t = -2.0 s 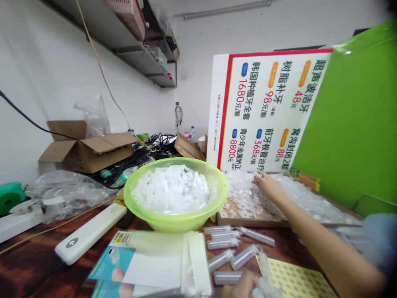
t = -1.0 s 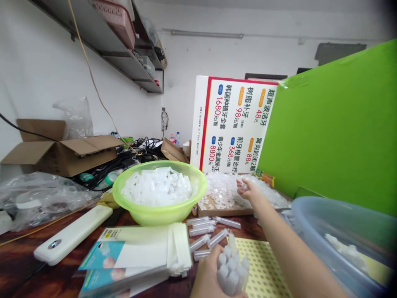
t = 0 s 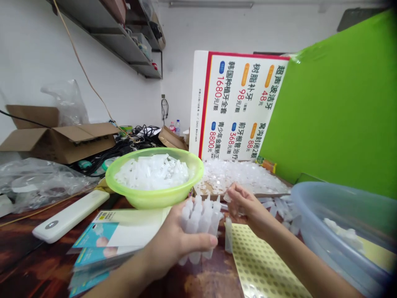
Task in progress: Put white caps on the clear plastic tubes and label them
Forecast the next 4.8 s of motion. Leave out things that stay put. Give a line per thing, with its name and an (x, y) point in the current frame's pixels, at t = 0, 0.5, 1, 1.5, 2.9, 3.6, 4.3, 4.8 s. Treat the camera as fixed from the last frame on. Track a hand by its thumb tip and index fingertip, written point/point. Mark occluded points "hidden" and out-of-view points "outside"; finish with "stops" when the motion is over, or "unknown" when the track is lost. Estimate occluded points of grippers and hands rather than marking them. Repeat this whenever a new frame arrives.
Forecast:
bunch of clear plastic tubes: (201, 223) (192, 233) (197, 245) (200, 239) (199, 244) (204, 247) (207, 239) (186, 219)
left hand: (222, 242)/(215, 211) (206, 255)/(210, 231) (209, 273)/(209, 245) (211, 267)/(215, 240) (212, 266)/(213, 249) (217, 270)/(215, 250) (218, 267)/(212, 242) (200, 223)/(204, 216)
right hand: (226, 187)/(230, 195) (230, 215)/(224, 212) (227, 238)/(222, 234) (226, 234)/(220, 228) (226, 237)/(217, 226) (228, 239)/(222, 230) (218, 228)/(226, 239) (242, 209)/(238, 205)

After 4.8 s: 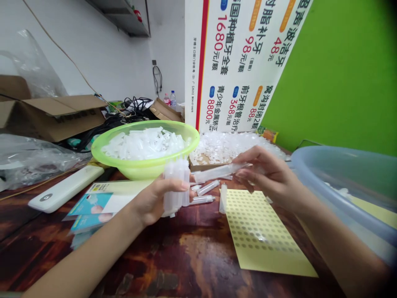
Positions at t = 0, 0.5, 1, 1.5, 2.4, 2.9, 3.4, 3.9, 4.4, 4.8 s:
bunch of clear plastic tubes: (176, 185) (166, 179) (167, 194) (178, 190) (193, 190) (191, 187) (192, 188) (196, 192) stops
clear plastic tube: (214, 173) (200, 166) (203, 187) (202, 180) hidden hidden hidden hidden hidden hidden
left hand: (191, 188)/(197, 182) (176, 182)/(184, 168) (185, 215)/(185, 184) (206, 210)/(203, 197) (212, 204)/(211, 191) (204, 201)/(200, 187) (197, 200)/(197, 188) (200, 205)/(202, 189) (200, 204)/(202, 190) (197, 205)/(199, 193)
right hand: (238, 173)/(233, 170) (221, 182)/(214, 184) (213, 197)/(206, 186) (208, 177)/(211, 196) (217, 168)/(220, 170) (218, 173)/(216, 174) (212, 188)/(207, 182) (210, 195)/(211, 192) (211, 193)/(215, 198) (213, 195)/(212, 200)

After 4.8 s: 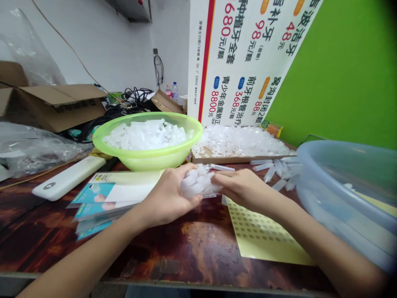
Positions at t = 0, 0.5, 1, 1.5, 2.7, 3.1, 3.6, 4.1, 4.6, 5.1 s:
bunch of clear plastic tubes: (197, 183) (192, 178) (206, 196) (188, 187) (201, 204) (209, 205) (212, 200) (221, 220) (220, 211) (216, 203)
clear plastic tube: hidden hidden hidden (211, 181) (208, 184) (208, 182) (214, 173) (223, 174) (224, 169) (224, 168)
left hand: (201, 196)/(202, 184) (206, 197)/(202, 181) (204, 187)/(208, 176) (203, 205)/(194, 201) (201, 228)/(204, 214) (202, 215)/(208, 207) (209, 212)/(215, 203) (230, 236)/(232, 218) (226, 229)/(230, 209) (228, 220)/(225, 207)
right hand: (216, 186)/(215, 191) (218, 186)/(212, 185) (214, 171)/(220, 183) (226, 180)/(215, 179) (218, 179)/(218, 181) (215, 172)/(225, 189) (221, 162)/(224, 172) (231, 153)/(238, 167) (228, 167)/(231, 158) (236, 159)/(239, 150)

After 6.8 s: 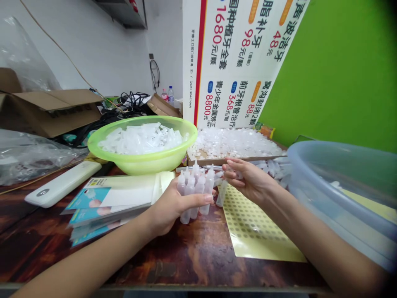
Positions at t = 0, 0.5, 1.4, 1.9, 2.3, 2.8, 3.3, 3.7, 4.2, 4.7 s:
bunch of clear plastic tubes: (195, 192) (193, 184) (195, 188) (200, 185) (196, 188) (194, 184) (199, 189) (200, 189) (200, 189) (191, 207)
left hand: (215, 198)/(211, 191) (211, 193)/(204, 186) (215, 195)/(211, 184) (217, 196)/(212, 185) (215, 197)/(208, 187) (208, 192)/(204, 181) (212, 197)/(207, 186) (215, 198)/(211, 186) (212, 196)/(208, 188) (209, 219)/(213, 210)
right hand: (224, 163)/(228, 160) (215, 165)/(217, 162) (220, 156)/(216, 163) (227, 155)/(230, 166) (218, 176)/(218, 178) (221, 178)/(212, 169) (223, 177)/(217, 180) (219, 186)/(212, 178) (218, 185)/(215, 180) (226, 195)/(223, 184)

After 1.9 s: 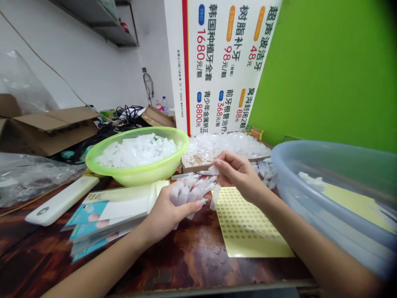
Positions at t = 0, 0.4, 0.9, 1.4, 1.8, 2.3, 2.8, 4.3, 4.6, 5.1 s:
bunch of clear plastic tubes: (191, 193) (188, 195) (186, 192) (191, 196) (191, 196) (191, 196) (181, 214) (199, 210) (184, 227) (195, 227)
clear plastic tube: hidden hidden hidden hidden hidden hidden (204, 212) (205, 193) (214, 199) (197, 196)
left hand: (206, 202)/(202, 192) (205, 203)/(200, 193) (199, 198)/(195, 188) (202, 203)/(199, 193) (204, 204)/(201, 193) (202, 202)/(199, 195) (196, 223)/(202, 215) (205, 219)/(208, 210) (184, 265)/(203, 233) (202, 239)/(214, 223)
right hand: (213, 163)/(217, 173) (206, 183)/(207, 184) (208, 185)/(201, 177) (211, 184)/(206, 187) (209, 193)/(202, 185) (207, 191)/(205, 187) (211, 200)/(210, 190) (209, 187)/(212, 190) (220, 186)/(218, 187) (202, 187)/(211, 193)

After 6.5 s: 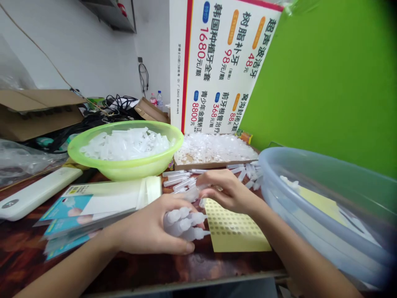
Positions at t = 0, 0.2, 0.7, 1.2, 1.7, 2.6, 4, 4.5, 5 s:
bunch of clear plastic tubes: (185, 224) (186, 213) (190, 209) (184, 196) (190, 199) (186, 202) (171, 187) (171, 191) (174, 187)
clear plastic tube: (188, 196) (188, 187) (194, 186) (196, 179) (197, 174) (201, 174) hidden hidden hidden
left hand: (196, 250)/(201, 230) (193, 227)/(199, 217) (174, 202)/(187, 199) (186, 202)/(192, 190) (201, 218)/(197, 191) (201, 211)/(196, 198) (190, 198)/(181, 197) (187, 196)/(179, 197) (188, 195)/(181, 197)
right hand: (199, 194)/(197, 191) (196, 185)/(196, 184) (199, 169)/(205, 184) unknown

